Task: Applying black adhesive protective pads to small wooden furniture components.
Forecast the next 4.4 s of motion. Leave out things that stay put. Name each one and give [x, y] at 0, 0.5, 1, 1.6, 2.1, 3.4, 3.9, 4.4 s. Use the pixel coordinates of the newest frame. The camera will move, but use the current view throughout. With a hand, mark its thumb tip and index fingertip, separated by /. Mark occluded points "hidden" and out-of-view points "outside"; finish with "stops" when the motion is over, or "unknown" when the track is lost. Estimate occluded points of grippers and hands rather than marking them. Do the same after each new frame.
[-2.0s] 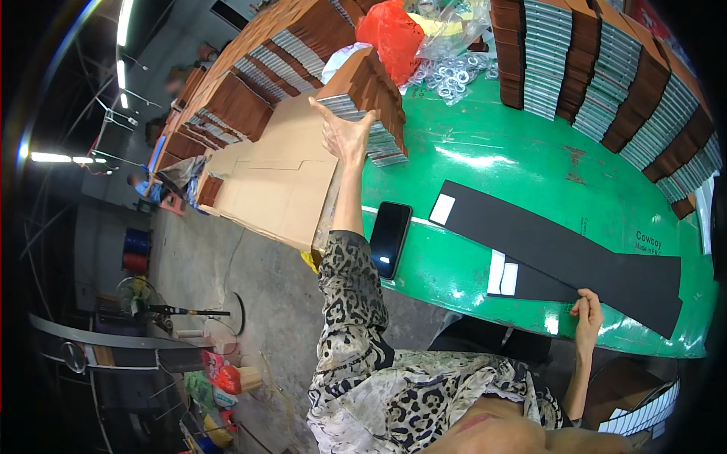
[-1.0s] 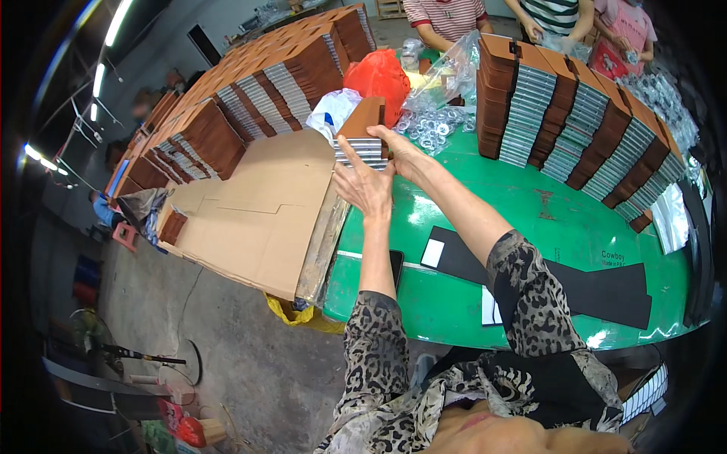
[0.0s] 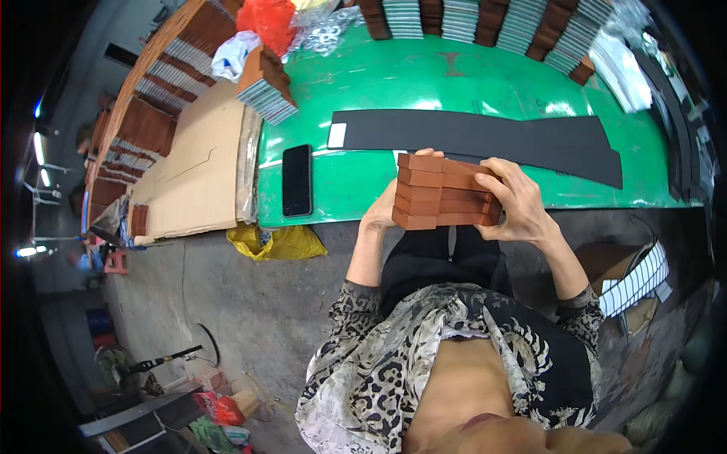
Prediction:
bunch of brown wooden pieces with metal ends: [446, 192] [465, 198] [460, 203] [459, 250] [510, 230] [452, 171] [465, 168] [465, 168]
longer black adhesive pad strip: [477, 133] [477, 133] [477, 133] [477, 133] [476, 139] [484, 106] [483, 77] [491, 57]
shorter black adhesive pad strip: [505, 150] [505, 150] [505, 150] [505, 150] [505, 150] [499, 120] [502, 115] [505, 110]
left hand: [427, 201]/[429, 149] [459, 230]/[454, 158] [455, 222]/[455, 188] [446, 240]/[471, 241] [497, 182]/[509, 151] [434, 126]/[448, 81] [425, 92]/[432, 52] [439, 66]/[447, 29]
right hand: [486, 216]/[477, 176] [498, 225]/[497, 187] [473, 245]/[487, 194] [477, 229]/[445, 239] [540, 247]/[536, 206] [466, 205]/[462, 147] [525, 116]/[529, 89] [489, 130]/[487, 107]

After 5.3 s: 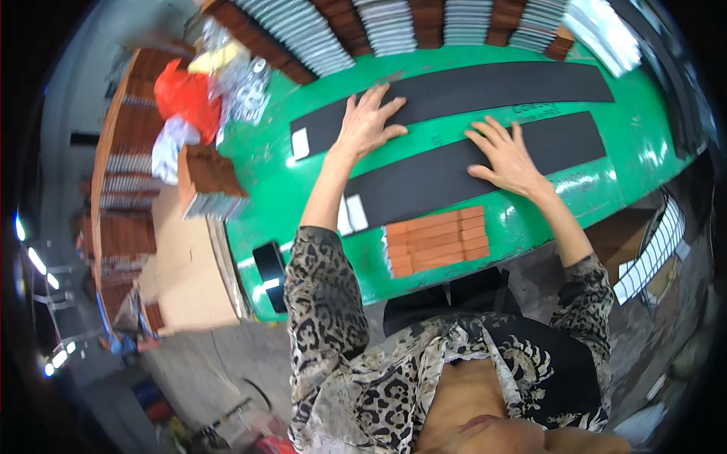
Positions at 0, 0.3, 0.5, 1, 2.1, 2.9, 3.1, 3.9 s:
bunch of brown wooden pieces with metal ends: [437, 241] [437, 241] [437, 241] [429, 236] [428, 238] [420, 242] stops
shorter black adhesive pad strip: [471, 169] [465, 165] [462, 162] [458, 163] [458, 163] [476, 151] [477, 148] [469, 147]
left hand: [402, 132]/[401, 101] [359, 211]/[353, 185] [370, 222]/[364, 203] [417, 276]/[390, 209] [418, 273]/[367, 213] [375, 208]/[372, 196] [375, 207]/[372, 195] [359, 212]/[355, 197]
right hand: [474, 166]/[473, 133] [495, 187]/[481, 137] [491, 178]/[481, 134] [471, 260]/[444, 203] [493, 199]/[475, 169] [372, 163]/[373, 158] [373, 160]/[373, 159] [498, 210]/[480, 202]

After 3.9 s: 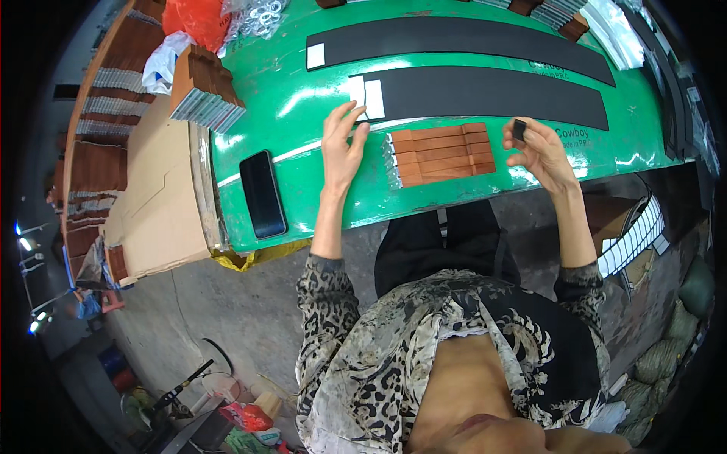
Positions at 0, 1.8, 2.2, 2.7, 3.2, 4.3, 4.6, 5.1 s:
bunch of brown wooden pieces with metal ends: [441, 154] [427, 164] [427, 164] [426, 164] [427, 163] [431, 157] [431, 157] [442, 158]
small black adhesive pad: [519, 129] [397, 140] [397, 140] [396, 140] [397, 140] [404, 142] stops
small black adhesive pad: hidden hidden hidden hidden hidden [379, 61] [438, 95] [510, 140]
left hand: [371, 129]/[368, 113] [408, 165]/[390, 141] [408, 165]/[391, 140] [406, 165]/[390, 141] [406, 165]/[390, 140] [385, 126]/[388, 114] [370, 144]/[367, 130] [422, 193]/[387, 149]
right hand: [523, 132]/[504, 125] [415, 145]/[410, 132] [415, 144]/[411, 132] [414, 144]/[410, 132] [413, 146]/[408, 134] [386, 57]/[384, 56] [436, 88]/[425, 87] [513, 143]/[507, 130]

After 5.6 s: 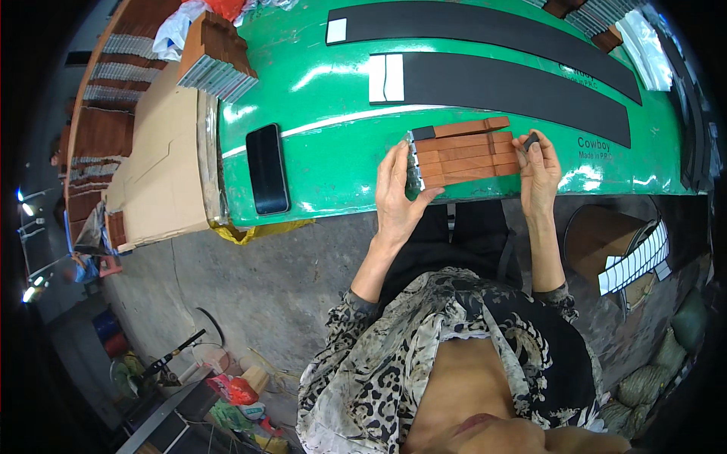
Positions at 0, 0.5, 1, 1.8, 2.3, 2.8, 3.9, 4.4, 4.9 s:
small black adhesive pad: [530, 141] [530, 143] [529, 145] [440, 148] [424, 152] stops
left hand: [441, 191]/[405, 145] [439, 195]/[405, 140] [444, 196]/[410, 147] [450, 201]/[418, 171] [450, 202]/[420, 168] [448, 202]/[419, 167] [448, 201]/[418, 167] [386, 151]/[367, 127] [393, 114]/[398, 101]

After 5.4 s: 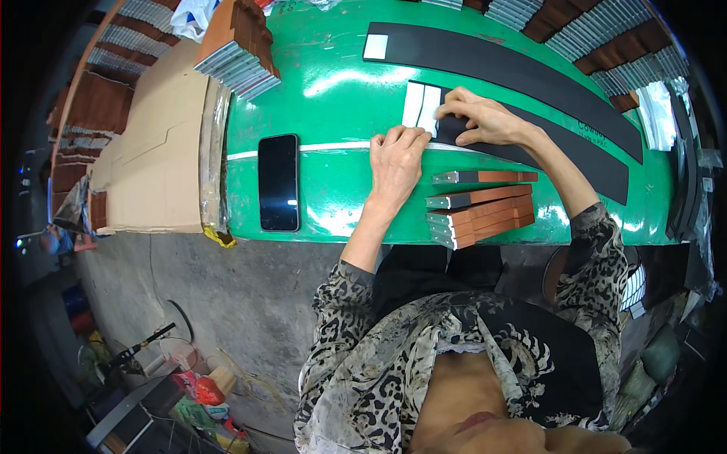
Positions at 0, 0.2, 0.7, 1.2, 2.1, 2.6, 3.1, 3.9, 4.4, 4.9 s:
small black adhesive pad: hidden hidden hidden hidden [501, 111] [505, 217] [467, 215] stops
left hand: [419, 146]/[429, 136] [420, 145]/[430, 135] [423, 145]/[442, 130] [421, 143]/[432, 128] [417, 140]/[431, 123] [433, 214]/[427, 192] [461, 242]/[445, 216] stops
right hand: [463, 148]/[442, 121] [460, 144]/[440, 122] [455, 124]/[454, 112] [458, 133]/[436, 128] [490, 121]/[500, 109] [500, 228]/[504, 201] [473, 223]/[470, 205] stops

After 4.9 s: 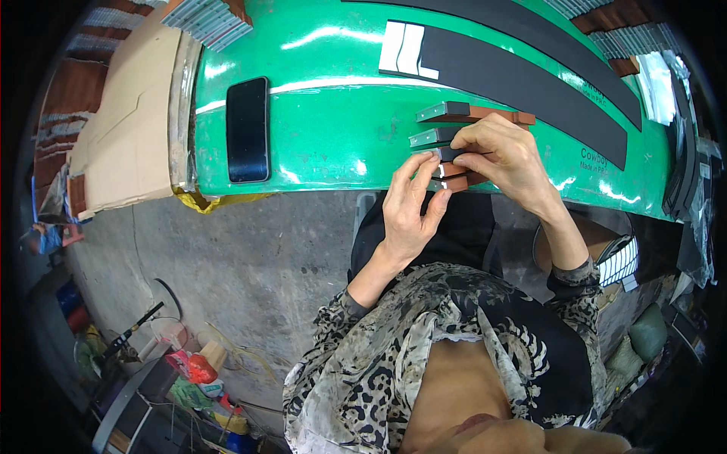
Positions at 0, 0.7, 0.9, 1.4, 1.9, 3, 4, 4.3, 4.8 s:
small black adhesive pad: hidden hidden hidden hidden hidden [424, 62] [485, 182] [504, 193] [468, 174]

